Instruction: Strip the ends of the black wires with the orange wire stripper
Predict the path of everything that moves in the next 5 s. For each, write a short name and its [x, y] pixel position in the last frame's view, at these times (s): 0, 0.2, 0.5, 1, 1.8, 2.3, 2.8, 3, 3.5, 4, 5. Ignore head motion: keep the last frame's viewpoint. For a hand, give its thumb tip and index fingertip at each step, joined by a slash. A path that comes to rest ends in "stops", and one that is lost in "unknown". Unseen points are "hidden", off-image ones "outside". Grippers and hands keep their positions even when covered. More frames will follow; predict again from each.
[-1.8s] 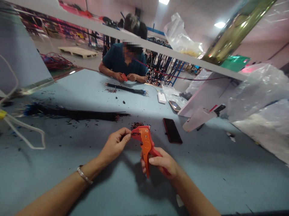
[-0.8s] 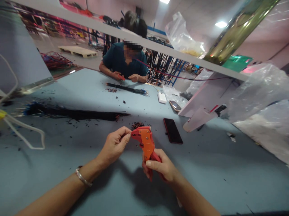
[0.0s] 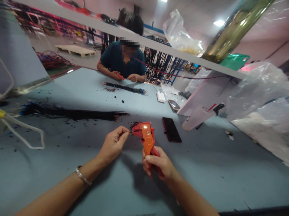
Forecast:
orange wire stripper: [148, 141] [155, 138] [151, 139] [149, 140] [139, 147] [140, 147] [141, 147] [141, 146] [151, 138] [148, 141] [142, 146]
short black wire: [131, 132] [129, 132] [129, 131] [134, 136] hidden hidden hidden hidden [134, 132] [124, 124] [125, 129]
left hand: [134, 131]/[134, 135] [133, 130]/[133, 135] [133, 130]/[134, 135] [140, 135]/[140, 140] [146, 143]/[145, 142] [146, 144]/[146, 145] [146, 142]/[146, 146] [146, 141]/[147, 146] [139, 132]/[139, 135] [130, 124]/[130, 126] [132, 128]/[130, 130]
right hand: [152, 156]/[152, 157] [159, 152]/[154, 148] [156, 152]/[150, 147] [150, 157]/[148, 150] [152, 157]/[149, 142] [152, 155]/[149, 147] [153, 156]/[150, 150] [152, 155]/[150, 151] [157, 149]/[151, 144] [154, 158]/[149, 151] [151, 161]/[145, 155]

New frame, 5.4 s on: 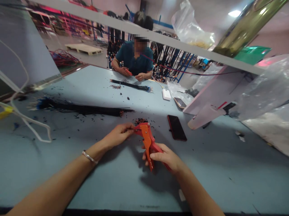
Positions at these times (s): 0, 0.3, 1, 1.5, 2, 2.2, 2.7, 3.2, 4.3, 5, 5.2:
short black wire: [134, 129] [129, 122] [133, 126] stops
left hand: [141, 131]/[142, 133] [136, 122]/[136, 124] [139, 126]/[139, 128] [140, 127]/[139, 130] [140, 127]/[139, 131] [140, 127]/[139, 131] [140, 127]/[139, 132] [139, 129]/[138, 134] [139, 128]/[138, 133] stops
right hand: [156, 154]/[150, 149] [158, 149]/[152, 146] [157, 151]/[149, 145] [155, 154]/[147, 147] [154, 154]/[148, 148] [154, 155]/[147, 148] [153, 157]/[147, 148] [155, 161]/[147, 151] [153, 160]/[151, 159] [149, 157]/[152, 160] [149, 155]/[152, 158]

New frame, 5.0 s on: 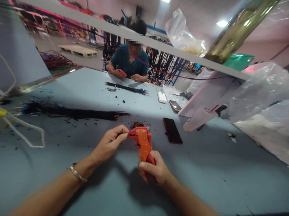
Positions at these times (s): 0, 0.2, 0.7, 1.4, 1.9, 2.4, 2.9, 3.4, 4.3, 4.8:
orange wire stripper: [145, 147] [145, 146] [158, 139] [147, 142] [143, 145] [144, 144] [146, 145] [138, 148] stops
short black wire: [129, 134] [129, 133] [126, 127] [128, 129] [127, 127] [127, 129] [132, 137] hidden hidden hidden
left hand: [134, 131]/[133, 137] [134, 131]/[133, 137] [130, 128]/[129, 132] [132, 129]/[133, 131] [134, 128]/[133, 128] [133, 128]/[133, 131] [140, 137]/[138, 141] [144, 145]/[144, 145] [144, 145]/[142, 149] [144, 142]/[140, 148]
right hand: [144, 164]/[148, 166] [145, 162]/[149, 164] [157, 153]/[155, 150] [154, 156]/[144, 148] [153, 154]/[143, 151] [150, 158]/[143, 152] [151, 163]/[147, 151] [153, 159]/[148, 140] [152, 156]/[149, 149] [151, 155]/[149, 151]

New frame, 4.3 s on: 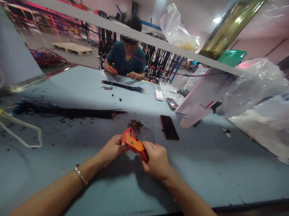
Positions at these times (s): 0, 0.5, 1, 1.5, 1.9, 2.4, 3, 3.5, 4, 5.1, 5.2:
orange wire stripper: [136, 146] [136, 144] [146, 137] [144, 139] [143, 139] [142, 140] [142, 140] stops
short black wire: hidden hidden [131, 136] [124, 128] [125, 130] [128, 130] [124, 129] [126, 129] [128, 129] stops
left hand: [141, 143]/[139, 146] [141, 140]/[137, 146] [138, 135]/[137, 139] [129, 126]/[132, 128] [132, 130]/[134, 127] [133, 130]/[134, 128] [131, 128]/[130, 128] [132, 128]/[131, 129] [132, 128]/[133, 127] [133, 129]/[136, 123] [133, 130]/[136, 124]
right hand: [149, 154]/[146, 146] [148, 153]/[147, 149] [149, 150]/[147, 145] [149, 152]/[144, 146] [148, 153]/[143, 147] [146, 155]/[143, 148] [146, 156]/[142, 148] [146, 156]/[141, 148] [147, 158]/[141, 150] [146, 158]/[141, 153] [145, 156]/[142, 153]

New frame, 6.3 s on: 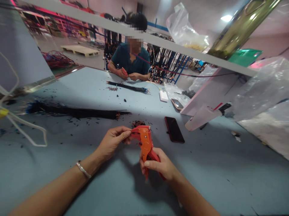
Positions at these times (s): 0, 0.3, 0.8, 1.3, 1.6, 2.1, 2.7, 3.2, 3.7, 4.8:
right hand: [149, 162]/[148, 160] [150, 163]/[146, 158] [149, 163]/[145, 158] [148, 167]/[143, 155] [149, 166]/[142, 152] [149, 167]/[142, 153] [151, 169]/[142, 155] [151, 166]/[144, 155] [151, 165]/[146, 158] [147, 161]/[148, 161]

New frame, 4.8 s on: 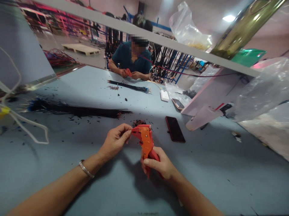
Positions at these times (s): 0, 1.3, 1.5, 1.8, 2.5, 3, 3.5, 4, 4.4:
orange wire stripper: [147, 143] [154, 137] [150, 139] [149, 140] [140, 147] [141, 145] [141, 144] [143, 141] [151, 137]
short black wire: [133, 131] [129, 125] [129, 126] [130, 129] hidden hidden hidden [135, 136] [134, 129]
left hand: [138, 129]/[138, 132] [134, 125]/[133, 128] [135, 125]/[134, 129] [137, 128]/[135, 132] [143, 138]/[140, 138] [145, 144]/[143, 146] [148, 140]/[145, 146] [146, 136]/[143, 142] [140, 129]/[140, 130]
right hand: [148, 160]/[149, 159] [155, 151]/[152, 142] [153, 154]/[148, 145] [151, 156]/[148, 147] [152, 154]/[149, 139] [153, 154]/[150, 139] [152, 152]/[150, 145] [152, 150]/[151, 146] [156, 149]/[151, 143]

